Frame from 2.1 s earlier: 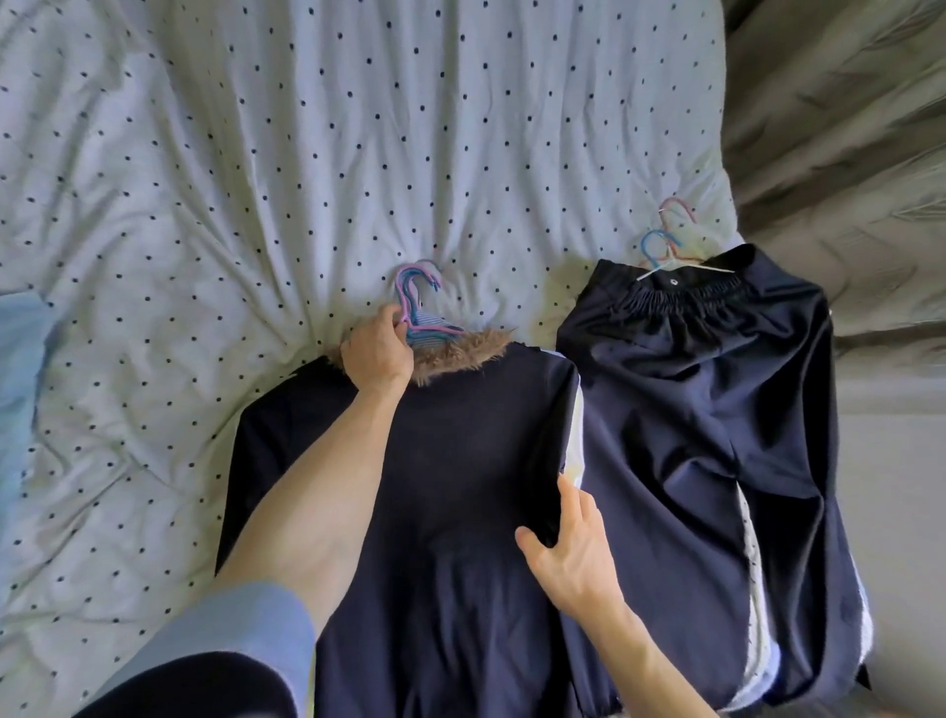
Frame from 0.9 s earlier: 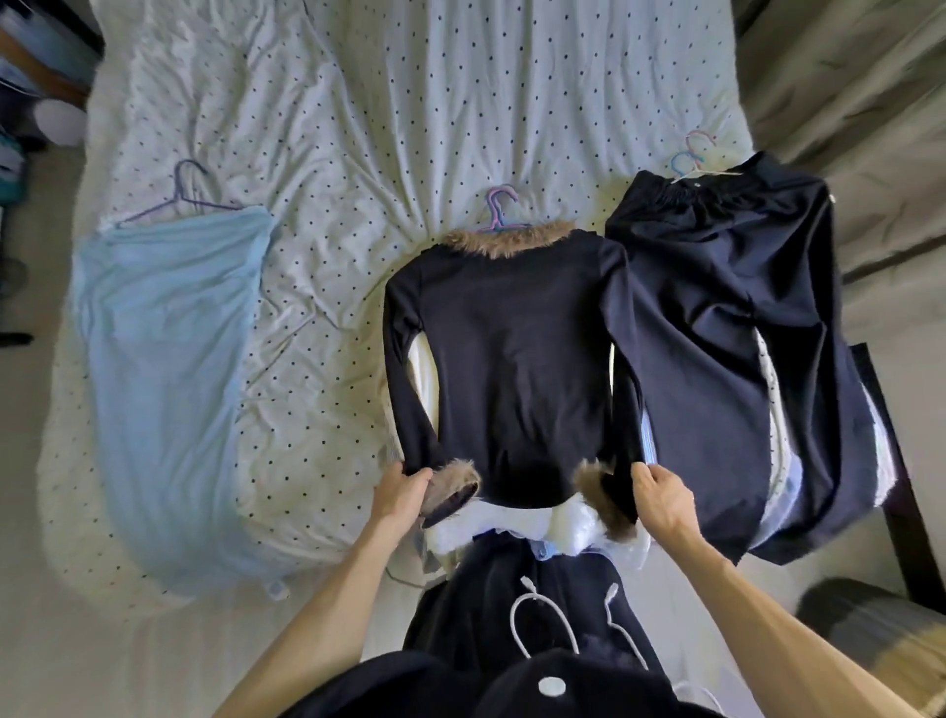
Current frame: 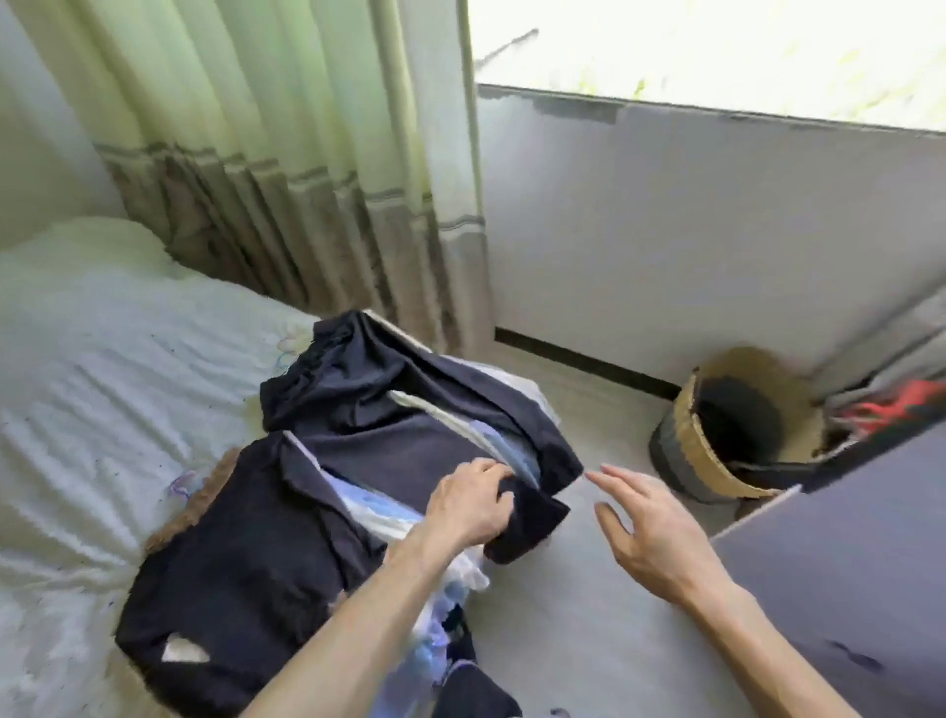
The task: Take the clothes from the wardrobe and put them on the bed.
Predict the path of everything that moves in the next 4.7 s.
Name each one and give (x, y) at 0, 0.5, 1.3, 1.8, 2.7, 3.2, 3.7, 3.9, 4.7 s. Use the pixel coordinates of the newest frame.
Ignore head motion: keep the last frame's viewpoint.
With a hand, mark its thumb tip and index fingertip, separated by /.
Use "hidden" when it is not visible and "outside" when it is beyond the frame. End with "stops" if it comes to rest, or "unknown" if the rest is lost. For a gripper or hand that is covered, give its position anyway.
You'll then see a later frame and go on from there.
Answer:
black butterfly T-shirt: hidden hidden outside outside outside outside outside (877, 593) (457, 673)
left hand: (506, 493)/(510, 472) (938, 482)/outside outside unknown
right hand: (598, 505)/(586, 472) outside unknown

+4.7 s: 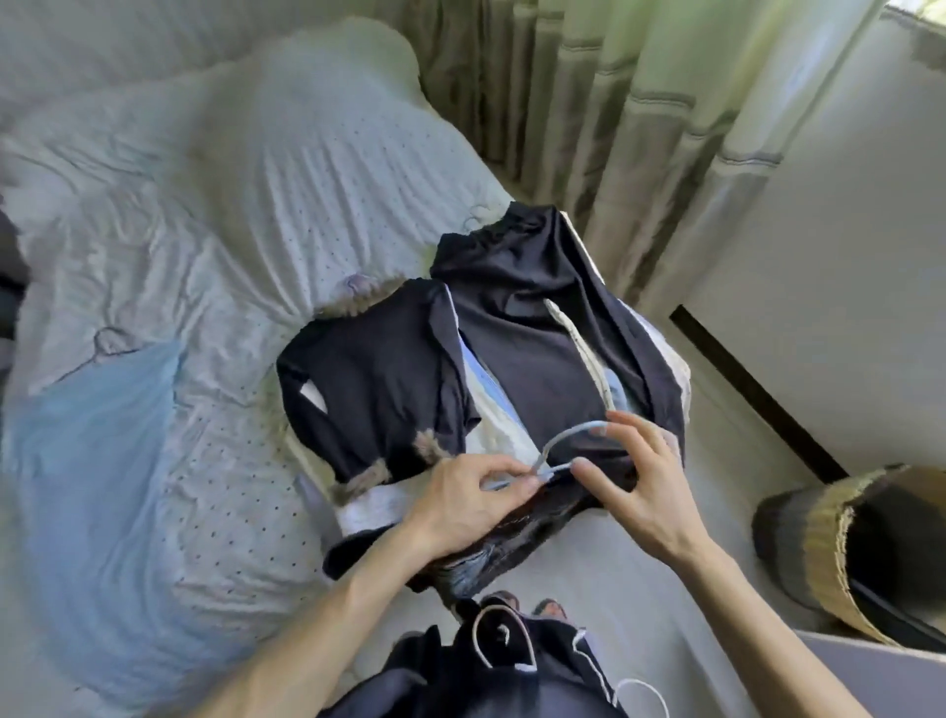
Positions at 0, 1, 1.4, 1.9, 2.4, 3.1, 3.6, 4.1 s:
black butterfly T-shirt: (510, 545) (411, 428) (387, 380) (361, 355) (375, 374) stops
left hand: (536, 480)/(536, 479) (338, 215)/(345, 235) (303, 196)/(315, 202) (304, 236)/(312, 234) (335, 293)/(343, 291) (348, 316)/(343, 309) (417, 361)/(421, 347) (681, 475)/(700, 460)
right hand: (578, 463)/(586, 434) (512, 404)/(509, 382) (473, 342)/(462, 328) (431, 306)/(431, 304) (421, 327)/(426, 323) (423, 328)/(431, 315) (490, 364)/(490, 343) (793, 580)/(802, 556)

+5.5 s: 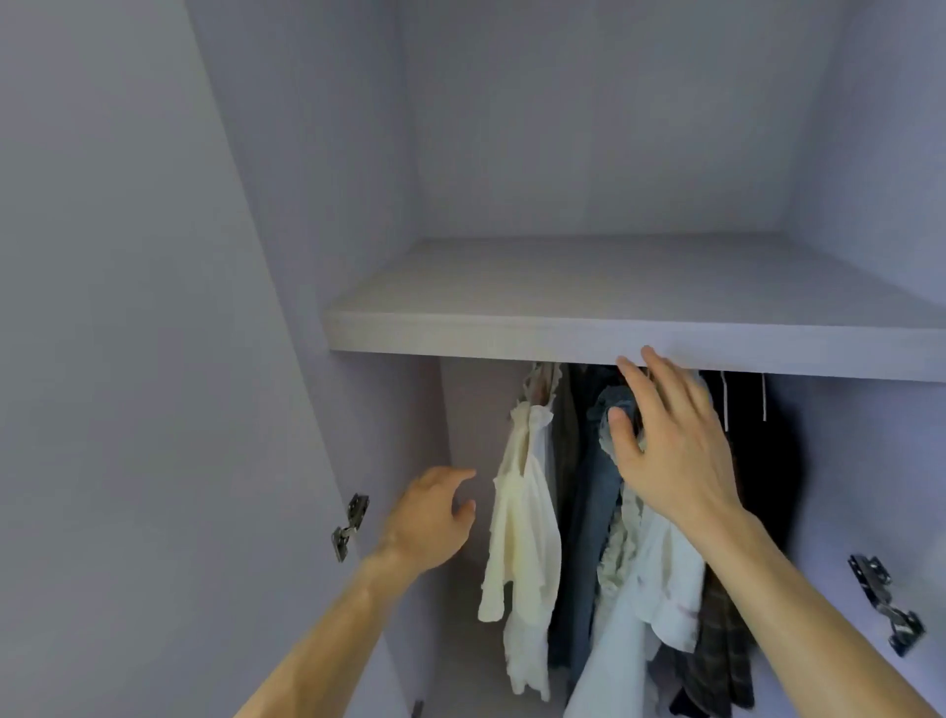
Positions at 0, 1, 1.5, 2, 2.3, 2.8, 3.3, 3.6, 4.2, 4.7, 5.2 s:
cream ruffled skirt: (513, 526) (528, 509) (516, 514) (512, 529) (466, 653) outside hidden hidden hidden hidden hidden
left hand: (471, 498)/(471, 465) (532, 401)/(529, 391) (516, 398)/(514, 381) (488, 467)/(485, 441) (431, 650)/(424, 600) outside unknown
right hand: (621, 410)/(630, 363) (621, 334)/(623, 300) (620, 333)/(623, 305) (600, 371)/(615, 326) (455, 547)/(460, 512) outside unknown

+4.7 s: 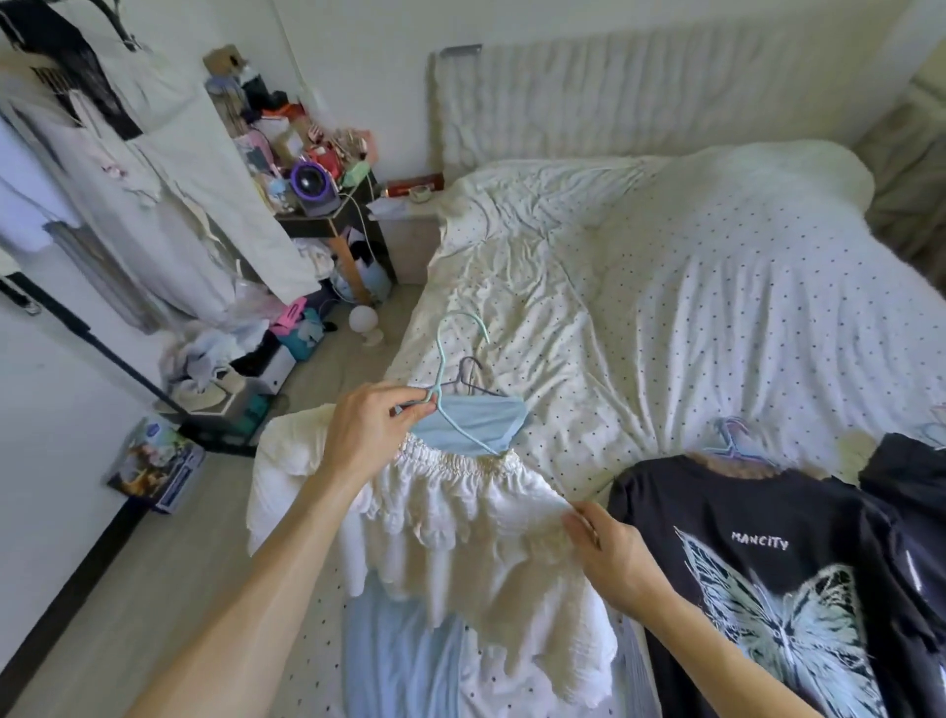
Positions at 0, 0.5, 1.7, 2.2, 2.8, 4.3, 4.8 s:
cream ruffled skirt: (466, 548) (445, 410) (453, 435) stops
left hand: (431, 404)/(431, 395) (436, 348)/(438, 349) (440, 416)/(435, 396) (507, 515)/(503, 506) outside unknown
right hand: (569, 515)/(567, 529) (523, 405)/(524, 408) (510, 442)/(523, 414) (630, 534)/(632, 509) outside unknown

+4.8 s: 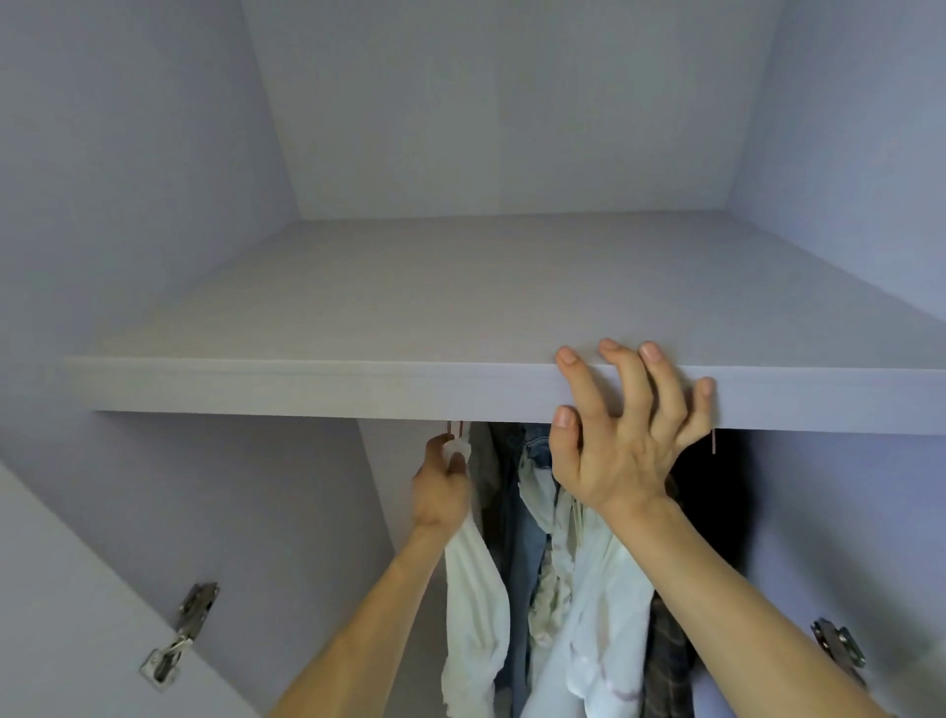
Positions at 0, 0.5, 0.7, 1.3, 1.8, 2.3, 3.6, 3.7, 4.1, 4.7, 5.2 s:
white ruffle-collar blouse: (475, 592) (462, 599) (458, 618) outside hidden hidden hidden hidden hidden hidden hidden
left hand: (449, 452)/(448, 439) (431, 433)/(434, 414) (414, 480)/(416, 462) outside unknown
right hand: (572, 396)/(571, 337) (573, 392)/(571, 336) (568, 396)/(577, 337) outside unknown

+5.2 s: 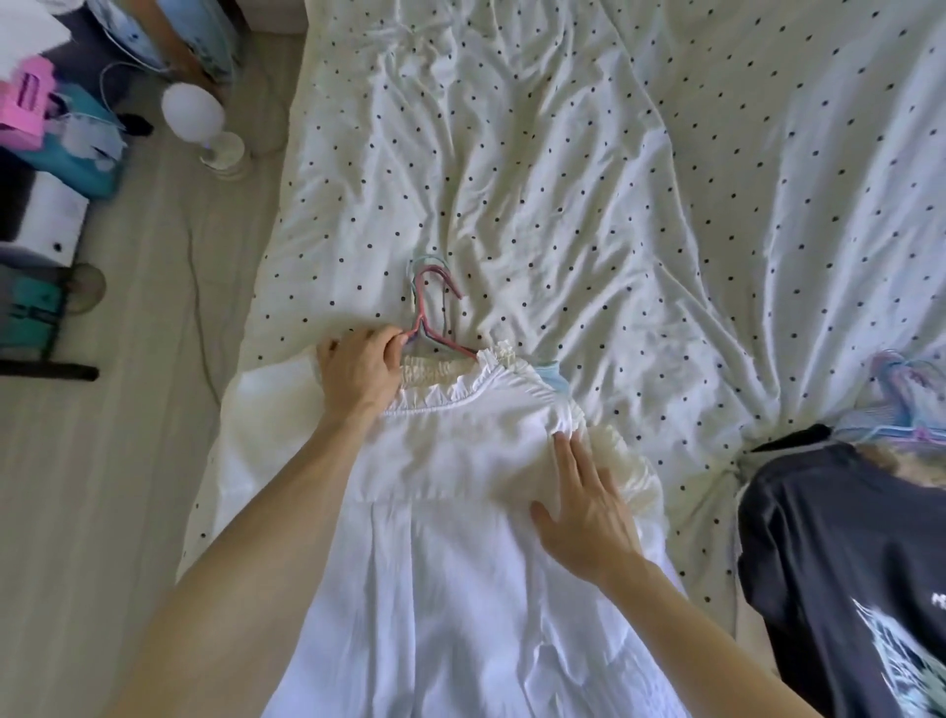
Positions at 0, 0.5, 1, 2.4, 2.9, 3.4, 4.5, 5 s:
white ruffle-collar blouse: (451, 555) (466, 607) outside hidden hidden hidden hidden hidden
left hand: (394, 338)/(398, 343) (414, 407)/(408, 375) outside unknown
right hand: (533, 497)/(566, 426) (592, 530)/(606, 472) outside unknown

